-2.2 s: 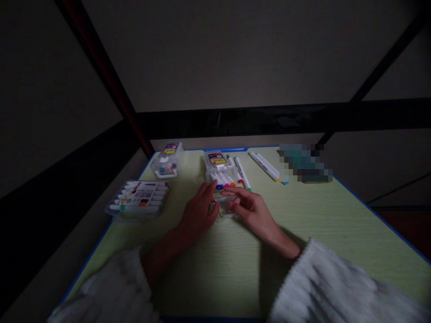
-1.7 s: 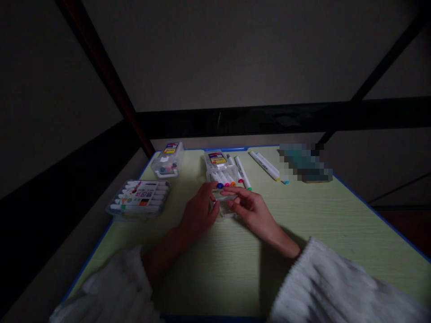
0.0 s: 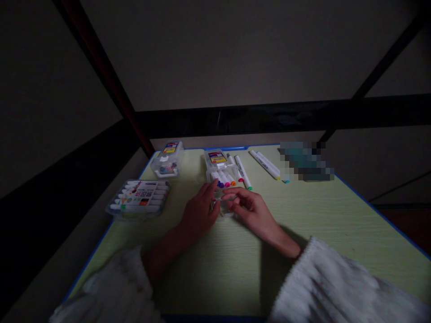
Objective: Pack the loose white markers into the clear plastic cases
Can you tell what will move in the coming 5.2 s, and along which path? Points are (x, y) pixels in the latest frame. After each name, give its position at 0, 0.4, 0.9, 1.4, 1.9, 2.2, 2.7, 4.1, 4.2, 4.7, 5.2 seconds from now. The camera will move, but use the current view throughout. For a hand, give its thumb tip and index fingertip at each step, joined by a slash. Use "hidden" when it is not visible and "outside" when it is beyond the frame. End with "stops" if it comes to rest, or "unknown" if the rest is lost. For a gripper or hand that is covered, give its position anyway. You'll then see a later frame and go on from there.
left hand: (217, 202)/(221, 181) (217, 201)/(221, 182) (216, 202)/(224, 188) (218, 202)/(224, 198) (219, 202)/(225, 199) stops
right hand: (228, 204)/(221, 195) (227, 203)/(222, 195) (228, 204)/(222, 195) (228, 201)/(225, 201) (229, 200)/(226, 202) (236, 197)/(232, 197) (253, 185)/(246, 183) (259, 184)/(267, 171) stops

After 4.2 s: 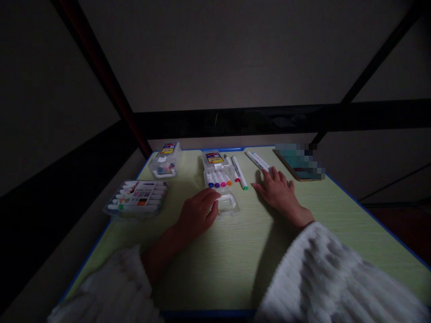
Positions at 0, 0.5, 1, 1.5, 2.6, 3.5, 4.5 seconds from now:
white marker with turquoise cap: (265, 165) (265, 166) (264, 166) (261, 166) (254, 168) (253, 170) (242, 158)
white marker with yellow cap: (259, 164) (259, 165) (258, 165) (255, 165) (247, 167) stops
right hand: (256, 184)/(263, 171) (256, 183)/(262, 174) (257, 182)/(264, 173) (259, 181)/(261, 176) (265, 182)/(257, 180) (259, 183)/(266, 183) (251, 178)/(255, 175)

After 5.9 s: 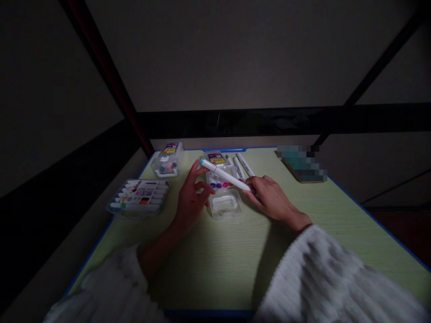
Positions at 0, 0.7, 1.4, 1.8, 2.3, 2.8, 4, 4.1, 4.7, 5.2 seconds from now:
white marker with turquoise cap: (226, 176) (228, 174) (231, 178) (237, 183) (241, 200) (237, 213) (233, 214) (233, 215) (231, 207) (231, 204)
left hand: (214, 186)/(199, 159) (210, 185)/(202, 170) (210, 185)/(203, 182) (220, 197)/(213, 192) (231, 225)/(231, 222) (238, 232)/(245, 219) (232, 224)/(238, 218) (232, 224)/(238, 218) (231, 219)/(237, 212) (232, 219)/(235, 208)
right hand: (243, 191)/(245, 188) (251, 183)/(250, 181) (257, 180)/(253, 177) (262, 179)/(255, 172) (257, 182)/(248, 175) (247, 188)/(241, 184) (236, 196)/(227, 185) stops

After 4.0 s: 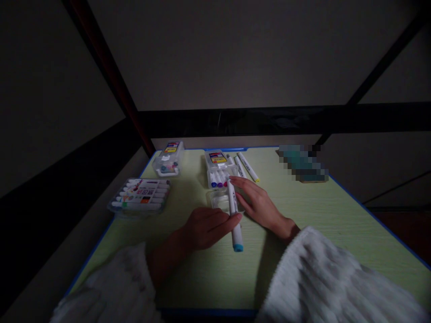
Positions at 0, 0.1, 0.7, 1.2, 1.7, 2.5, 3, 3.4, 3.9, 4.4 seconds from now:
white marker with turquoise cap: (234, 214) (234, 214) (232, 206) (232, 204) (231, 200) (230, 197) (231, 196) (230, 195) (230, 193) (231, 191)
left hand: (233, 223)/(239, 217) (233, 223)/(239, 217) (232, 218)/(238, 211) (233, 218)/(236, 207) (232, 215)/(234, 204) stops
right hand: (237, 195)/(228, 184) (237, 195)/(228, 183) (236, 195)/(226, 182) (236, 195)/(226, 182) (235, 203)/(234, 206) (234, 223)/(231, 216) (234, 225)/(232, 214) (234, 223)/(232, 215) (234, 218)/(234, 215) (235, 216)/(233, 214)

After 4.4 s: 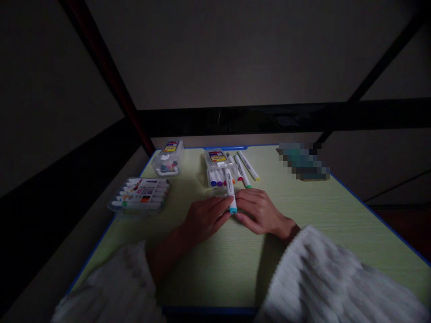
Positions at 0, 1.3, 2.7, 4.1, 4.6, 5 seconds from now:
white marker with turquoise cap: (230, 189) (229, 184) (229, 178) (226, 173) stops
left hand: (231, 211)/(234, 200) (234, 212)/(236, 201) (230, 210)/(237, 191) (228, 210)/(237, 192) (229, 210)/(235, 201) (229, 211)/(235, 206)
right hand: (235, 214)/(233, 213) (236, 204)/(239, 212) (236, 196)/(236, 202) (237, 194)/(232, 192) (236, 189)/(229, 174) (233, 187)/(227, 173)

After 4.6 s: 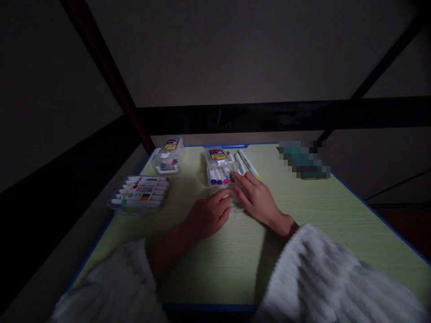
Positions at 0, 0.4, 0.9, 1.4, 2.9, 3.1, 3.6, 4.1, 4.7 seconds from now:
left hand: (228, 209)/(235, 200) (229, 209)/(234, 205) (229, 209)/(234, 206) (229, 209)/(234, 206) (229, 209)/(234, 207) (228, 208)/(233, 209) stops
right hand: (236, 188)/(229, 173) (233, 185)/(227, 172) (234, 186)/(226, 174) (233, 190)/(228, 178) (237, 186)/(231, 175) (252, 177)/(249, 175) (249, 177)/(251, 177) (242, 180)/(250, 185) (245, 181)/(249, 188)

